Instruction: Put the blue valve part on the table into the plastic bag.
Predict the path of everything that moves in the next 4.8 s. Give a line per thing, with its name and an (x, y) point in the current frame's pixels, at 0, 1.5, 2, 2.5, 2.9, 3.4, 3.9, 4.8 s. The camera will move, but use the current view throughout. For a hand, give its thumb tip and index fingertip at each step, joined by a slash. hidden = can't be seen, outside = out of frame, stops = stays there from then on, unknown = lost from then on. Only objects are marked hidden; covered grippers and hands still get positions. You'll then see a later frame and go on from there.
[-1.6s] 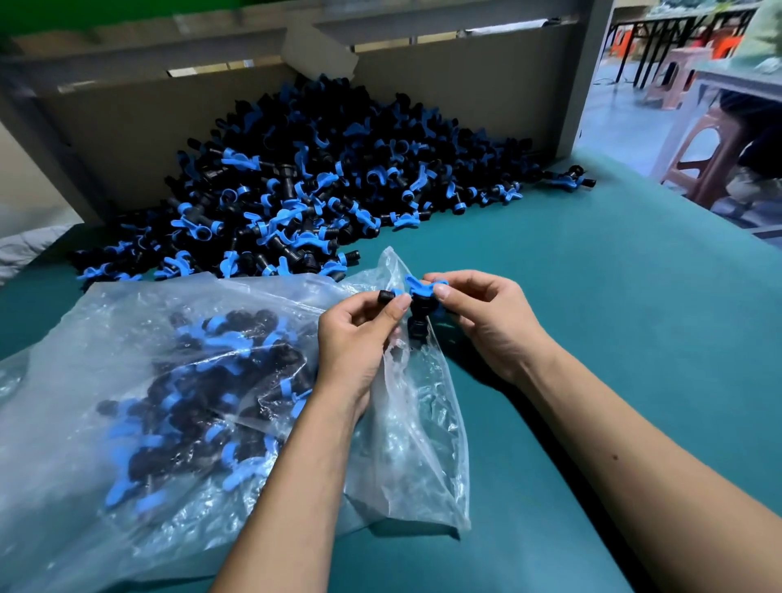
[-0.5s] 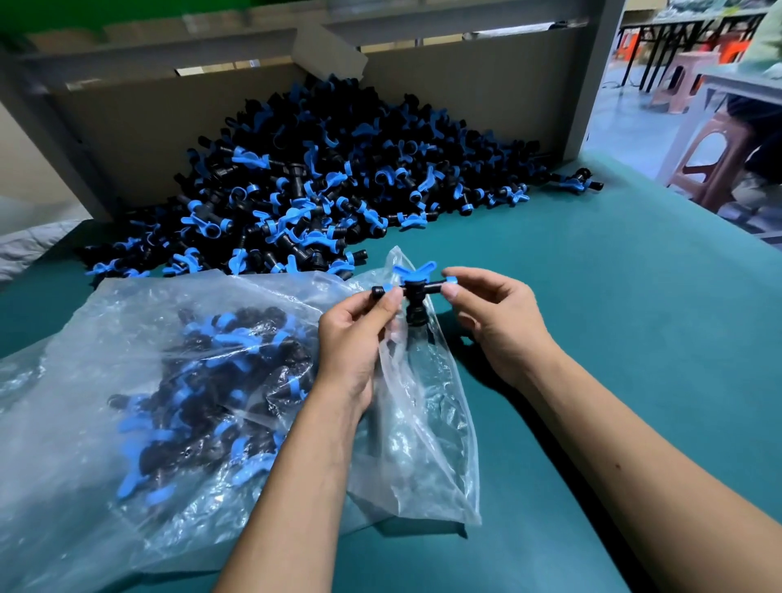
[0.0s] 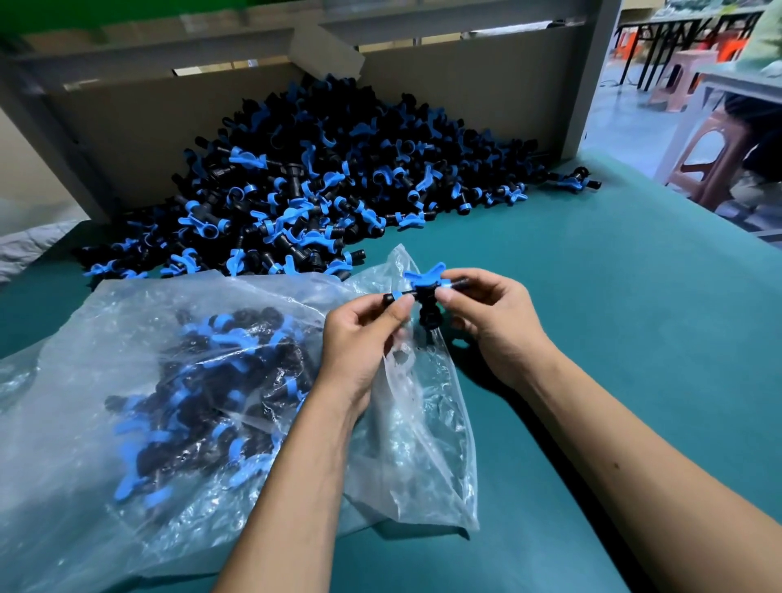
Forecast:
black valve with blue handle: (343, 263) (343, 263) (343, 263) (343, 263) (351, 259) (427, 229) (425, 296) (434, 288)
left hand: (410, 302)/(411, 305) (376, 278)/(374, 256) (403, 276)/(417, 245) (389, 318)/(395, 302) (389, 320)/(396, 307) (391, 303)/(401, 306) (406, 297)/(410, 311) (403, 300)/(394, 293)
right hand: (438, 294)/(441, 281) (438, 298)/(430, 304) (364, 329)/(357, 339) (438, 260)/(411, 245) (365, 270)/(351, 252) (451, 247)/(448, 236) (450, 302)/(449, 290) (471, 280)/(464, 273)

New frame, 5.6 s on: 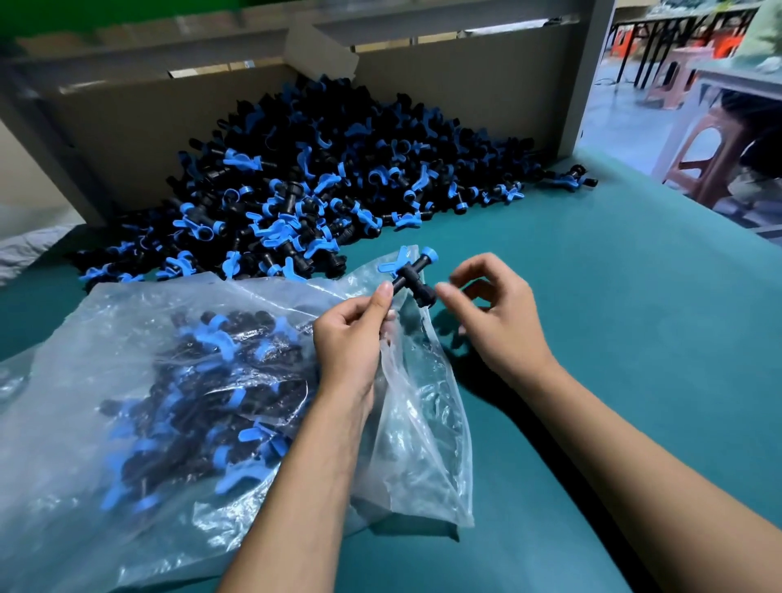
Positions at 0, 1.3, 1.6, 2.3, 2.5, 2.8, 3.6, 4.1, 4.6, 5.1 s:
clear plastic bag: (222, 413) (207, 421) (207, 422) (214, 421) (215, 420) stops
black valve with blue handle: hidden hidden hidden (331, 261) (332, 263) (391, 242) (438, 273) (423, 293) (423, 297) (416, 280)
left hand: (384, 290)/(390, 301) (379, 281)/(388, 245) (382, 282)/(393, 249) (385, 325)/(396, 314) (384, 324)/(392, 317) (388, 321)/(397, 307) (422, 304)/(423, 308) (421, 302)/(411, 307) (419, 311)/(417, 310) (393, 294)/(394, 310)
right hand: (440, 287)/(457, 285) (379, 340)/(365, 310) (379, 371)/(374, 383) (350, 257)/(339, 245) (339, 277)/(321, 273) (396, 247)/(389, 246) (460, 274)/(435, 284) (435, 291)/(429, 293) (435, 297)/(436, 299) (449, 281)/(462, 279)

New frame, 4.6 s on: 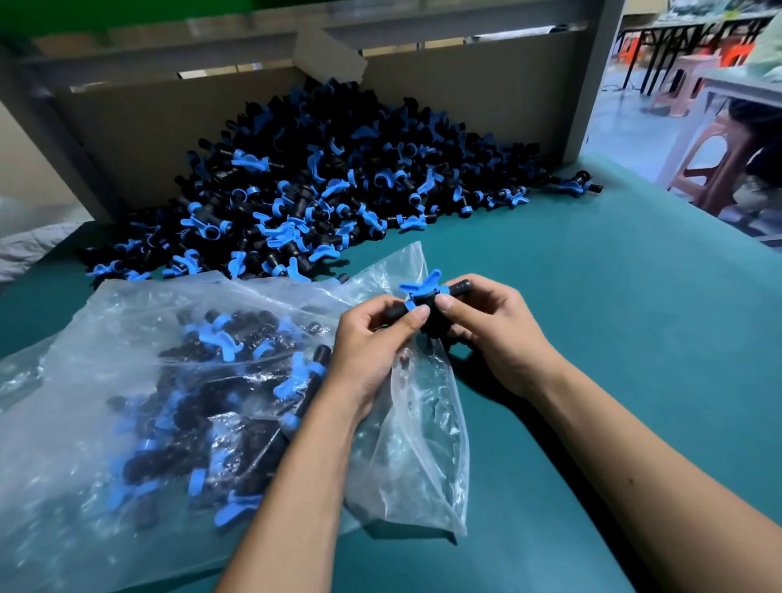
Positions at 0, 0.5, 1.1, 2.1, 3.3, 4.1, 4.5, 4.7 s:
black valve with blue handle: (428, 300) (421, 282) (434, 278) (422, 329) hidden hidden hidden hidden
black valve with blue handle: hidden hidden hidden hidden (347, 258) (390, 265) (454, 259) (447, 307)
left hand: (423, 313)/(421, 313) (398, 296)/(398, 312) (414, 295)/(425, 319) (393, 279)/(395, 249) (389, 330)/(398, 314) (393, 325)/(404, 312) (395, 299)/(405, 314) (402, 281)/(415, 311)
right hand: (439, 300)/(440, 301) (453, 284)/(466, 283) (419, 318)/(445, 294) (417, 297)/(420, 350) (349, 275)/(338, 251) (390, 287)/(379, 272) (465, 262)/(469, 243) (454, 307)/(432, 282)

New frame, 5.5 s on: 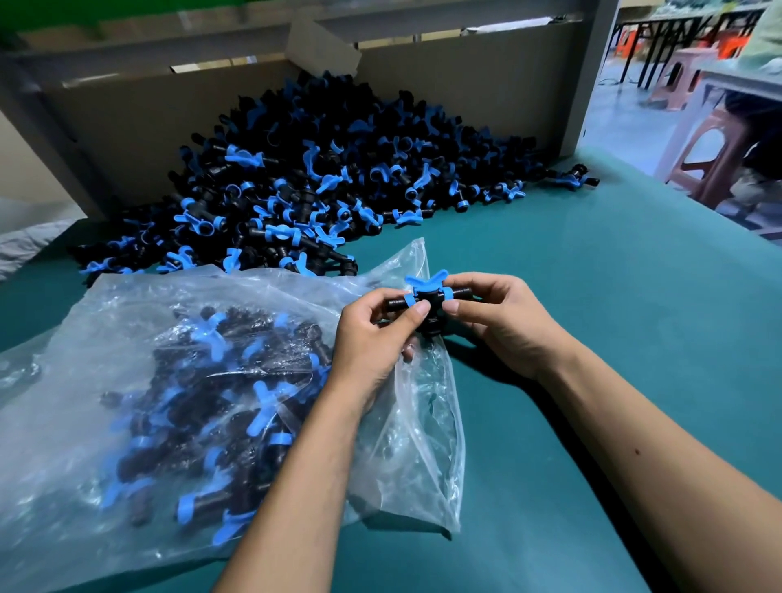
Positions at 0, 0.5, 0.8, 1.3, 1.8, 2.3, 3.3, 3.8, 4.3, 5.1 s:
black valve with blue handle: (430, 300) (426, 293) (437, 289) (425, 279) (456, 254) (418, 296) hidden hidden hidden hidden
black valve with blue handle: (331, 259) (331, 259) (331, 259) (331, 259) (331, 259) hidden hidden (329, 249) (443, 233) (427, 296)
left hand: (421, 305)/(417, 301) (414, 302)/(409, 306) (413, 301)/(411, 308) (408, 291)/(410, 313) (405, 303)/(397, 288) (377, 286)/(376, 265) (399, 318)/(409, 308) (407, 322)/(409, 319) (407, 315)/(414, 306) (402, 284)/(419, 298)
right hand: (441, 312)/(438, 290) (450, 290)/(447, 282) (451, 287)/(448, 278) (415, 313)/(444, 292) (475, 266)/(455, 274) (438, 284)/(434, 302) (443, 256)/(419, 245) (351, 262)/(320, 246) (462, 235)/(456, 233) (448, 292)/(452, 281)

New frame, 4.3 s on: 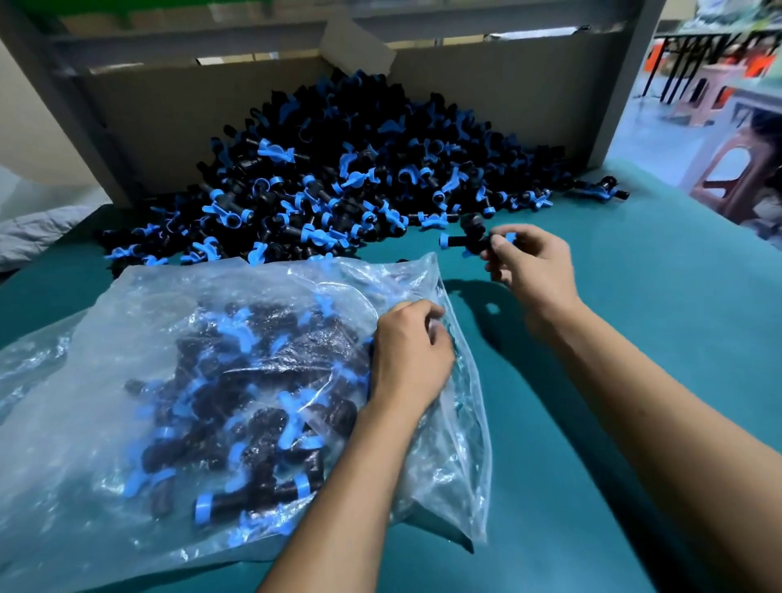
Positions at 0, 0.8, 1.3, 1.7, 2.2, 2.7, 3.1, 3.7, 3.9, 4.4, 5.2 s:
black valve with blue handle: (477, 240) (463, 303) (469, 305) (473, 290) (473, 291) (468, 282) (514, 257) hidden hidden hidden hidden
left hand: (434, 321)/(440, 311) (433, 289)/(450, 304) (453, 302)/(458, 308) (447, 306)/(442, 289) (447, 303)/(441, 296) (457, 295)/(450, 306) (433, 293)/(426, 274) (458, 282)/(453, 238) (453, 281)/(452, 240) (385, 286)/(395, 274) (393, 290)/(406, 282)
right hand: (493, 243)/(488, 240) (479, 300)/(483, 289) (472, 305)/(475, 297) (500, 283)/(499, 276) (495, 284)/(497, 279) (461, 306)/(478, 296) (522, 272)/(496, 282) (414, 333)/(414, 332) (394, 349)/(394, 346) (405, 228)/(403, 218) (430, 257)/(426, 238)

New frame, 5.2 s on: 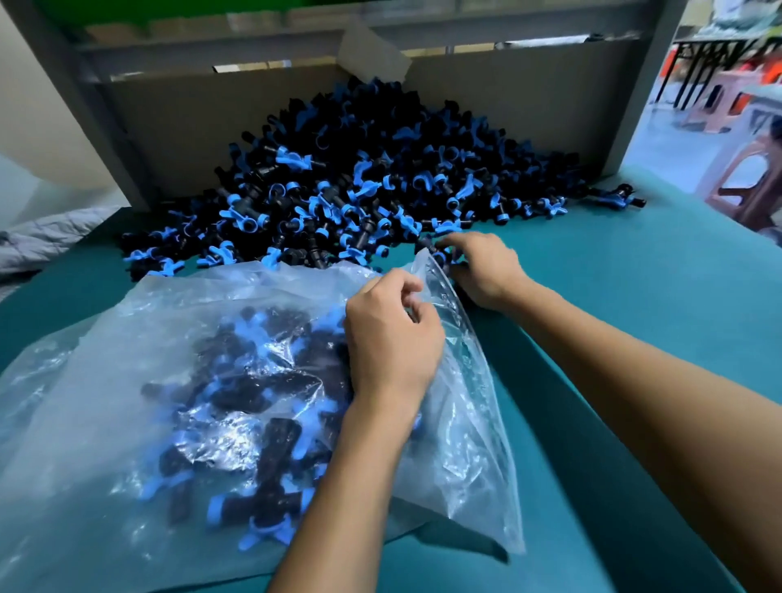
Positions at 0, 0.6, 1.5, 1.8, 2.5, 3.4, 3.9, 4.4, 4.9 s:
black valve with blue handle: (447, 258) (489, 309) (489, 305) (480, 302) (483, 295) (517, 274) hidden hidden hidden
black valve with blue handle: (431, 247) (499, 282) stops
left hand: (409, 297)/(421, 290) (448, 293)/(457, 299) (472, 303)/(469, 308) (455, 300)/(457, 299) (438, 296)/(446, 301) (443, 290)/(437, 270) (468, 282)/(476, 240) (451, 298)/(459, 270) (443, 310)/(448, 300)
right hand: (444, 264)/(440, 245) (514, 302)/(511, 320) (510, 286)/(501, 320) (505, 285)/(496, 302) (516, 289)/(514, 282) (525, 284)/(495, 296) (427, 333)/(421, 343) (457, 300)/(444, 298) (491, 308)/(494, 306)

